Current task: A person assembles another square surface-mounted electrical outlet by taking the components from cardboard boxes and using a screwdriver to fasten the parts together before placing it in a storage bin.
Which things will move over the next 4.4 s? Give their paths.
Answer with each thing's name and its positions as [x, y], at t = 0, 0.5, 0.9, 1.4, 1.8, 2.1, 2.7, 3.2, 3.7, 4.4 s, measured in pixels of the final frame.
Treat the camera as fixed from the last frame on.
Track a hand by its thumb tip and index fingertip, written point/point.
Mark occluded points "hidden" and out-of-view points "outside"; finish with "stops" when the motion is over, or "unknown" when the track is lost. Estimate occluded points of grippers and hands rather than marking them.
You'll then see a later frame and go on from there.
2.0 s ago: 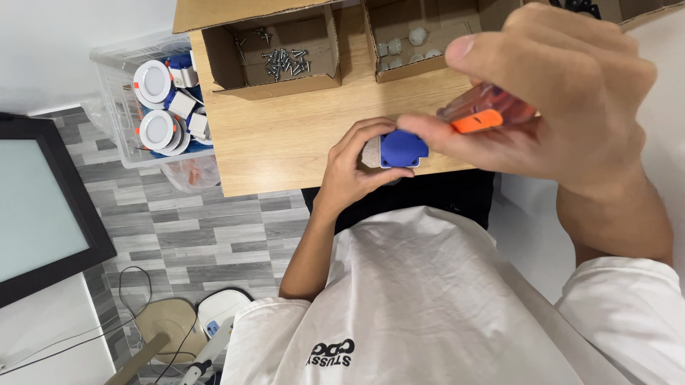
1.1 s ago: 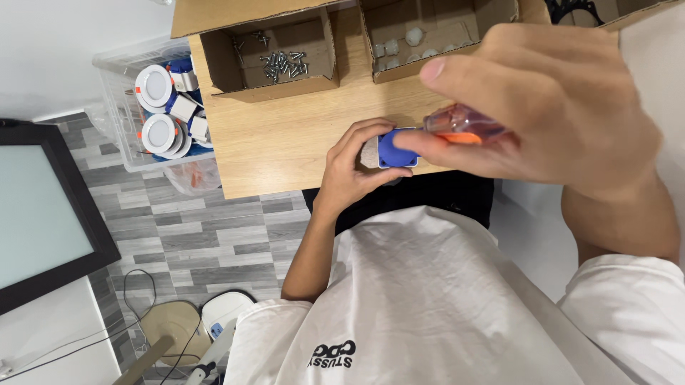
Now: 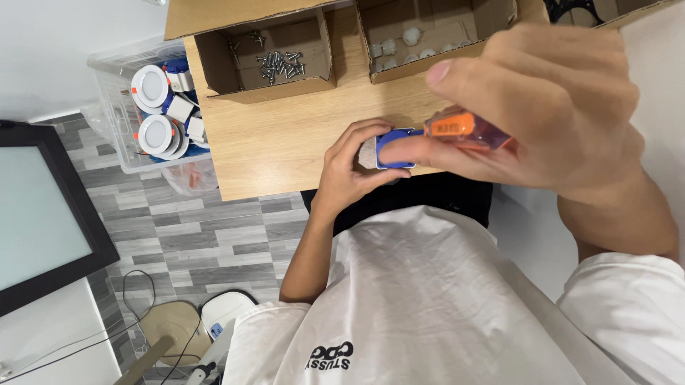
orange-handled screwdriver: [446, 127] [454, 147] [442, 137] [453, 147] [438, 144] [437, 135] [459, 129] [490, 111] [325, 32] [308, 29]
right hand: [383, 162]/[444, 85] [482, 154]/[432, 126] [399, 148]/[436, 93] [502, 125]/[432, 133] [416, 170]/[419, 125] [409, 167]/[444, 104] [469, 165]/[442, 118] [487, 140]/[486, 95] [353, 48]/[374, 29] [338, 45]/[356, 17]

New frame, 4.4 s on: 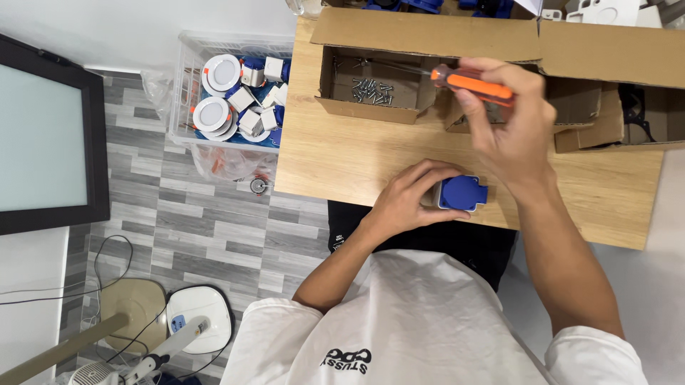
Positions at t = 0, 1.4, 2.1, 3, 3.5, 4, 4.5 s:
orange-handled screwdriver: [444, 77] [561, 210] [560, 222] [610, 253] [583, 224] [568, 226] [559, 236]
small silver screw: [359, 63] [420, 188] [423, 193] [462, 230] [481, 210] [487, 209] [477, 210]
left hand: [470, 222]/[463, 180] [432, 198]/[432, 190] [428, 201]/[426, 195] [475, 252]/[471, 213] [462, 217]/[472, 195] [455, 222]/[470, 200] [460, 225]/[465, 203]
right hand: [462, 95]/[491, 80] [635, 232]/[665, 216] [625, 251]/[663, 232] outside/[638, 224] [643, 250]/[629, 208] [545, 261]/[640, 217] [602, 275]/[565, 230]

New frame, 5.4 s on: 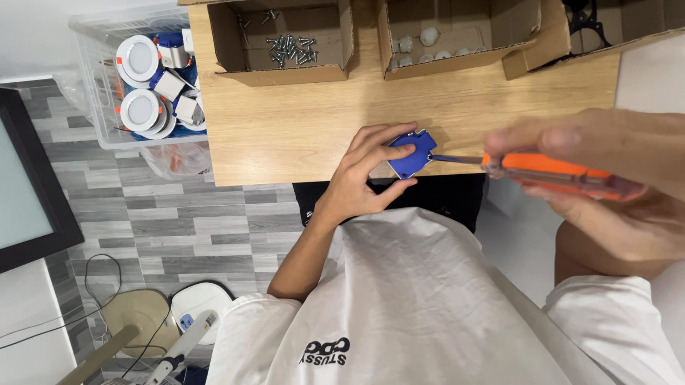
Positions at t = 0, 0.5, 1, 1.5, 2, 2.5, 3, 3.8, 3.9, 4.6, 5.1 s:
orange-handled screwdriver: [512, 166] [510, 161] [516, 165] [513, 158] [505, 159] [504, 189] [502, 158] [497, 159] [499, 157] [506, 158] [487, 163]
left hand: [420, 185]/[415, 156] [422, 187]/[406, 141] stops
right hand: [543, 184]/[546, 139] [463, 190]/[564, 149] [504, 151]/[500, 158] [517, 208]/[556, 122] [490, 204]/[523, 144] [523, 209]/[504, 176] [512, 206]/[534, 135] [488, 193]/[528, 142] [536, 180]/[525, 150] [526, 182]/[524, 148] [480, 198]/[494, 151]

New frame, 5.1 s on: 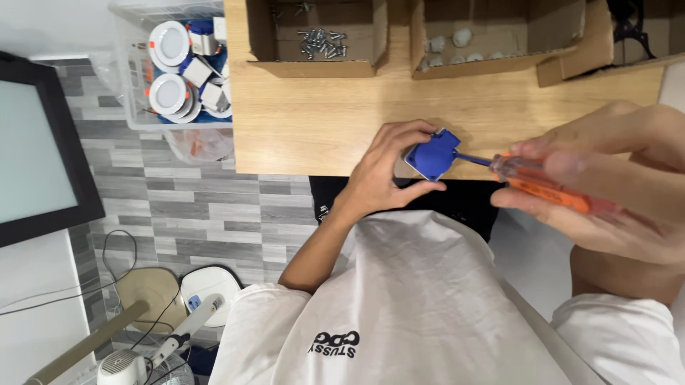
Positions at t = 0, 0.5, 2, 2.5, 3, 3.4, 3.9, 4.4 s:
square outlet with blue lid: [429, 156] [435, 151] [439, 149] [438, 145] stops
orange-handled screwdriver: [516, 171] [520, 152] [369, 9] [403, 21] [519, 107] [520, 148] [525, 157] [521, 157]
small silver screw: [436, 135] [432, 131] [436, 127] [435, 123] [425, 126] stops
small silver screw: [455, 153] [453, 142] [460, 133] [460, 130] stops
small silver screw: hidden hidden [290, 4] outside [350, 76] [368, 130] [367, 137] [370, 141]
left hand: [448, 195]/[431, 143] [464, 184]/[429, 141] [467, 181]/[432, 138] [467, 177]/[431, 135] [380, 143]/[351, 116] [386, 138]/[369, 126] [374, 149]/[365, 141] [378, 154]/[366, 146]
right hand: [504, 206]/[525, 159] [509, 171]/[571, 131] [400, 32]/[408, 26] [440, 49]/[465, 33] [573, 140]/[629, 130] [577, 179]/[624, 166] [584, 184]/[626, 169] [579, 184]/[621, 171]

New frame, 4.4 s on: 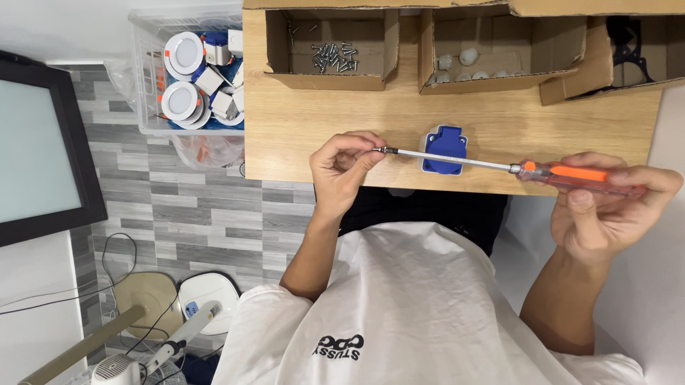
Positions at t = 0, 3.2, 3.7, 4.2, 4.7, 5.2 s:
orange-handled screwdriver: [524, 170] [604, 191] [616, 181] [638, 189] [631, 192] [608, 180]
small silver screw: [378, 150] [429, 165] [452, 148] [468, 167] [486, 181] [490, 174]
right hand: [581, 197]/[622, 186] outside outside outside outside outside

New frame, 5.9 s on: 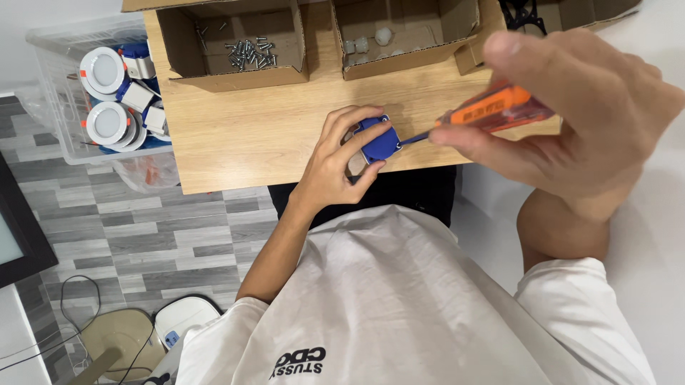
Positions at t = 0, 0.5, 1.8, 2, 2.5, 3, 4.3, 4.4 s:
orange-handled screwdriver: [463, 120] [478, 134] [469, 134] [465, 130] [467, 134] [459, 135] stops
right hand: [433, 134]/[505, 52] [515, 151]/[527, 73] [455, 160]/[507, 82] [450, 163]/[501, 87] [461, 157]/[483, 114] [434, 156]/[494, 96] [475, 159]/[492, 93] [451, 154]/[491, 97]

